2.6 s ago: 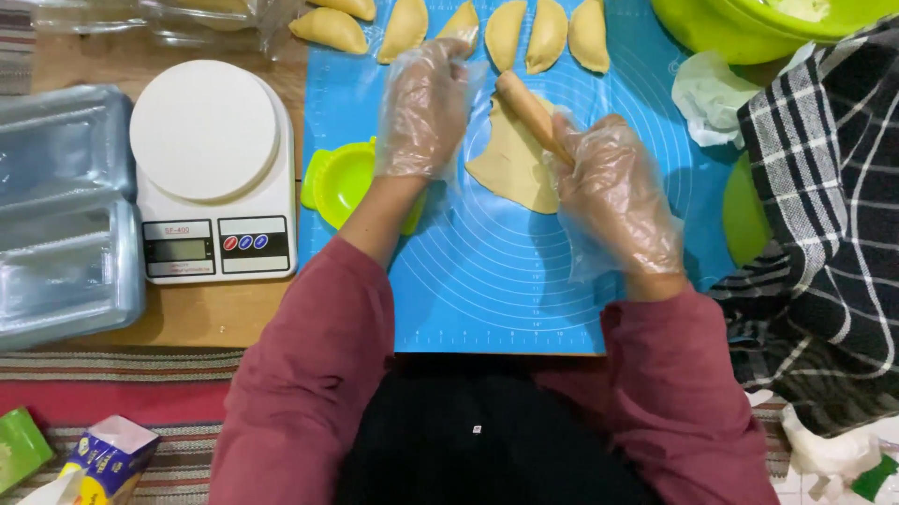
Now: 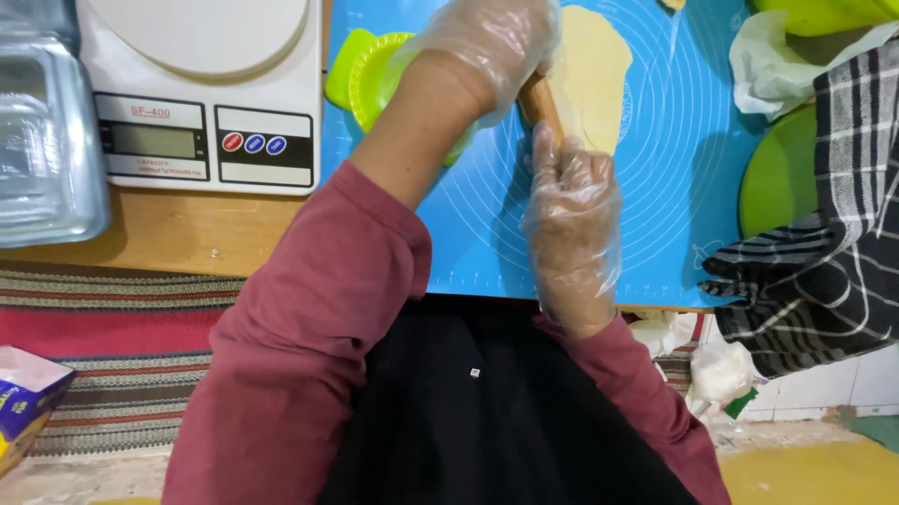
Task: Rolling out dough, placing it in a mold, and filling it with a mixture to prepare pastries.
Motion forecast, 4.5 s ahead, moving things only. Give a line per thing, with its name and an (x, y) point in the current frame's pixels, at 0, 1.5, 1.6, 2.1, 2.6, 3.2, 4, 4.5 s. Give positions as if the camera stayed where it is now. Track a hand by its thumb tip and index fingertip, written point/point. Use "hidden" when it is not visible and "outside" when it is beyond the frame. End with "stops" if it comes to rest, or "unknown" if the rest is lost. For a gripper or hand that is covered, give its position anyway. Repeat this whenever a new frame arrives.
wooden rolling pin: (552, 137) (652, 136) (695, 130) (681, 70) (649, 93) (668, 113) (682, 134) (693, 151)
left hand: (507, 54)/(518, 50) (595, 101)/(636, 25) (579, 102)/(653, 17) (545, 114)/(591, 67) (574, 110)/(561, 107) (603, 137)/(589, 134) (594, 173)/(615, 161) (630, 237)/(637, 208)
right hand: (550, 153)/(546, 140) (637, 149)/(665, 97) (670, 138)/(694, 77) (639, 75)/(624, 60) (653, 82)/(640, 77) (667, 108)/(664, 91) (680, 136)/(682, 120) (677, 156)/(671, 135)

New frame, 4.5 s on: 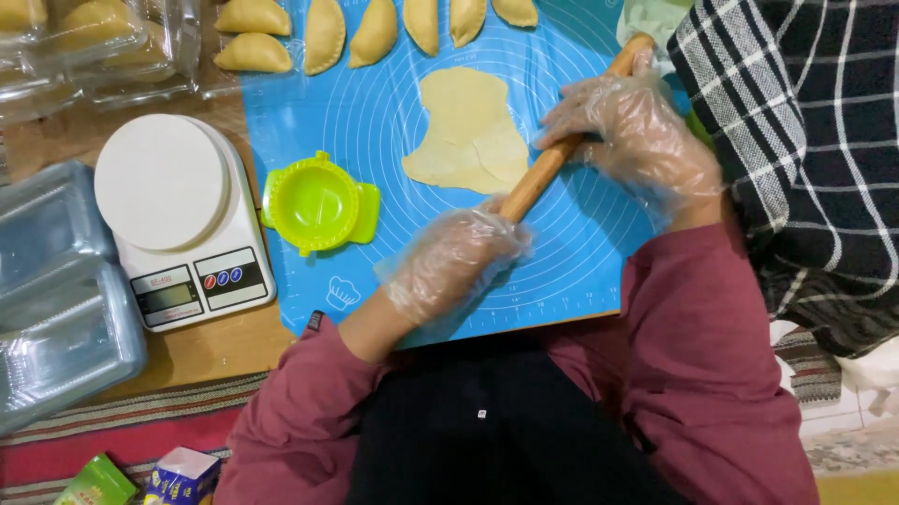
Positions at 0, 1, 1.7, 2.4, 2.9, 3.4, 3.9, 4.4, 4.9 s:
wooden rolling pin: (560, 149) (517, 150) (543, 146) (584, 137) (588, 125) (585, 138) stops
flat sheet of dough: (465, 133) (465, 133) (465, 133) (465, 133) (465, 133) (465, 133) (446, 144) (462, 144) (442, 152)
lime green dumpling mold: (315, 205) (315, 205) (315, 205) (315, 205) (315, 205) (315, 205) (325, 203) (381, 218) (395, 218)
left hand: (526, 249)/(526, 220) (452, 157)/(476, 103) (415, 120)/(406, 58) (502, 98)/(508, 48) (453, 26)/(441, 3) (388, 112)/(359, 109) (304, 187)/(294, 162) (360, 126)/(349, 112) (381, 124)/(370, 101)
right hand: (568, 153)/(541, 140) (509, 167)/(522, 158) (540, 172)/(533, 115) (559, 130)/(581, 122) (568, 140)/(576, 84) (505, 121)/(520, 150) (464, 90)/(447, 92) (428, 86)/(432, 86) (424, 82)/(422, 85)

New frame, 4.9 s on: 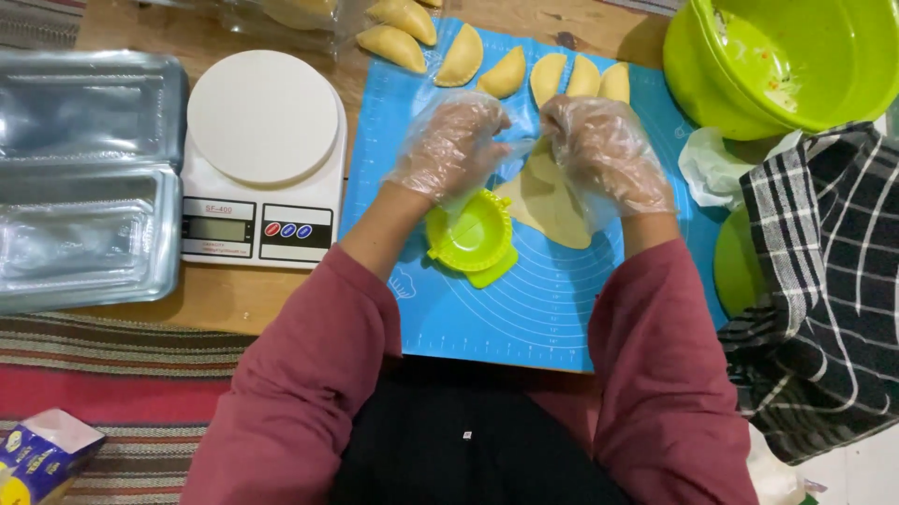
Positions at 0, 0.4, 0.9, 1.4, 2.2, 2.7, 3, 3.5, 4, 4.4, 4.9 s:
flat sheet of dough: (546, 194) (572, 198) (641, 187) (515, 259) (490, 231) (476, 225) (476, 225) (483, 224) (482, 219) (482, 211) (478, 229)
left hand: (509, 151)/(507, 129) (560, 187)/(563, 158) (608, 192)/(600, 184) (480, 241)/(497, 206) (448, 221)/(466, 187) (440, 206)/(442, 170) (436, 200)/(432, 165) (440, 198)/(442, 160) (451, 172)/(474, 134) (444, 168)/(457, 132) (466, 145)/(492, 91)
right hand: (556, 133)/(552, 135) (603, 145)/(596, 133) (720, 132)/(710, 132) (584, 204)/(583, 211) (540, 160)/(538, 160) (519, 152)/(516, 151) (514, 164)/(515, 159) (497, 169)/(512, 144) (497, 175)/(512, 152) (512, 165)/(526, 156) (530, 245)/(551, 230)

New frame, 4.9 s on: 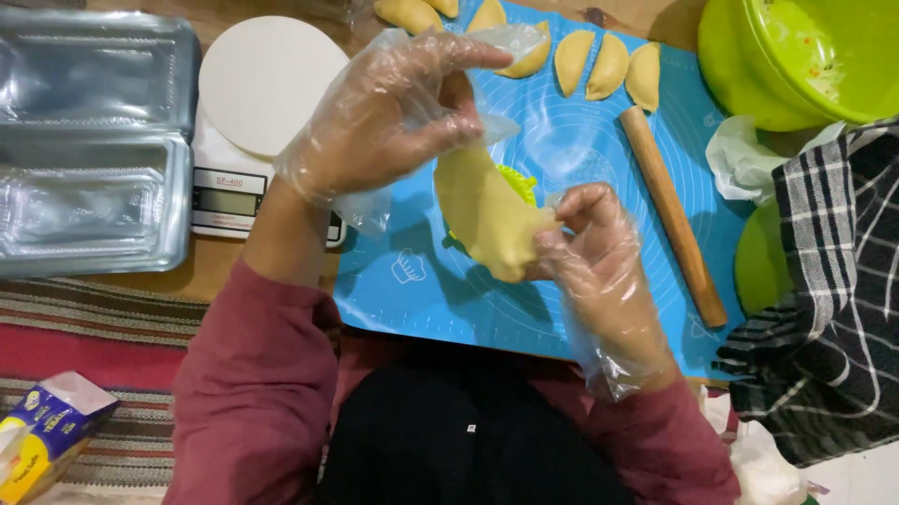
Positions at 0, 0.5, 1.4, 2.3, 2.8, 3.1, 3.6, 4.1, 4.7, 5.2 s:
flat sheet of dough: (487, 213) (497, 215) (503, 212) (511, 199) (514, 198) (517, 192) (516, 191) (518, 192) (520, 210) (518, 221)
lime green dumpling mold: (490, 213) (490, 213) (490, 213) (490, 213) (505, 202) (509, 197) (512, 198) (512, 197) (518, 211) (507, 220)
left hand: (478, 123)/(509, 65) (518, 149)/(540, 127) (520, 127)/(522, 117) (481, 256)/(483, 211) (486, 230)/(488, 209) (493, 228)/(492, 214) (477, 243)/(483, 209) (482, 230)/(492, 207) (514, 194)/(506, 164) (540, 197)/(574, 147)
right hand: (541, 231)/(563, 217) (549, 232)/(568, 229) (560, 222)/(551, 218) (528, 243)/(523, 240) (524, 248)/(524, 257) (517, 244)/(517, 248) (505, 249)/(513, 238) (495, 249)/(502, 246) (562, 191)/(562, 192) (558, 192)/(563, 198)

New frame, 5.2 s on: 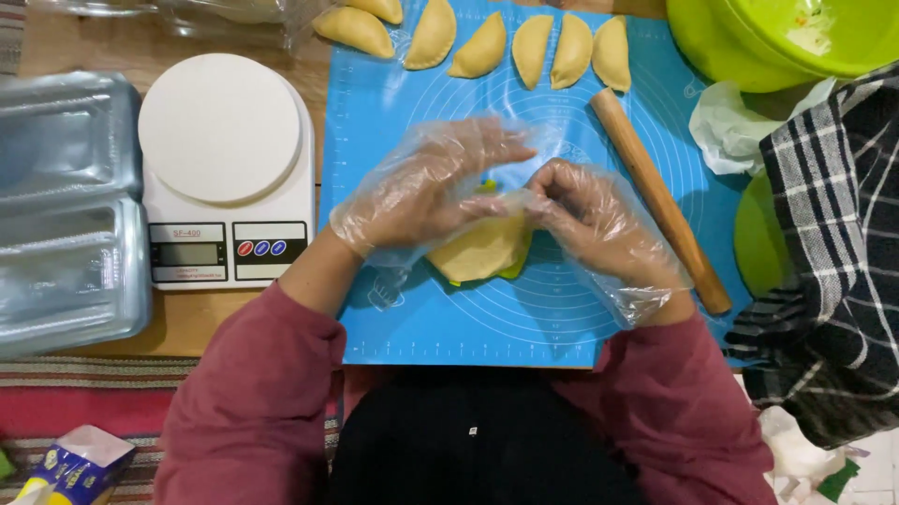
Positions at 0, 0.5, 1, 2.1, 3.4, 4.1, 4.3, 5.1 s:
wooden rolling pin: (660, 201) (660, 201) (660, 201) (660, 201) (660, 201) (654, 181) (624, 191) (674, 197)
flat sheet of dough: (485, 238) (495, 229) (490, 197) (615, 195) (560, 185) stops
lime green dumpling mold: (476, 236) (468, 243) (468, 243) (468, 243) (468, 243) (415, 218) (401, 203) (394, 202)
left hand: (504, 211)/(532, 154) (502, 199)/(474, 211) (494, 176)/(452, 198) (576, 189)/(562, 182) (500, 184)/(504, 170) (425, 160)/(417, 167) (420, 139)/(419, 142) (533, 183)/(522, 179)
right hand: (522, 203)/(530, 207) (538, 209)/(544, 141) (509, 216)/(522, 134) (625, 193)/(642, 137) (597, 227)/(586, 217) (629, 184)/(622, 137) (601, 205)/(591, 155) (584, 188)/(571, 154)

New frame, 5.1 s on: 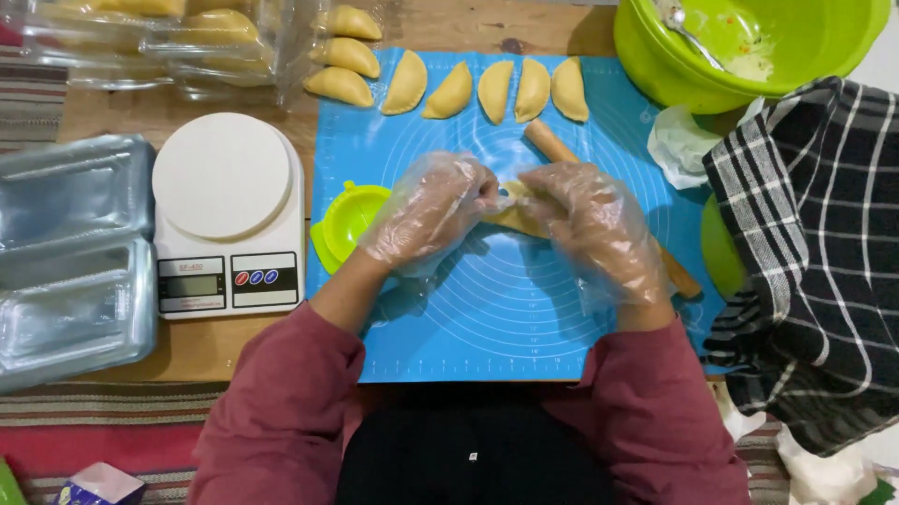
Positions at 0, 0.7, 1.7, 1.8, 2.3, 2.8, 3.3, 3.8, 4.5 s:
flat sheet of dough: (517, 209) (503, 222) (522, 205) (529, 200) (511, 224) (532, 215) (526, 219) (516, 235) (516, 218)
left hand: (494, 206)/(484, 204) (495, 179)/(504, 171) (504, 186)/(538, 168) (503, 201)/(537, 192) (503, 201)/(513, 213) (507, 215)/(492, 217) (496, 224)/(508, 188) (493, 227)/(506, 200) (478, 182)/(477, 159)
right hand: (536, 207)/(521, 178) (504, 215)/(510, 203) (535, 189)/(539, 188) (543, 189)/(546, 188) (527, 211)/(532, 212) (557, 189)/(557, 194) (583, 178)/(584, 178) (566, 195)/(567, 195) (581, 194)/(607, 173)

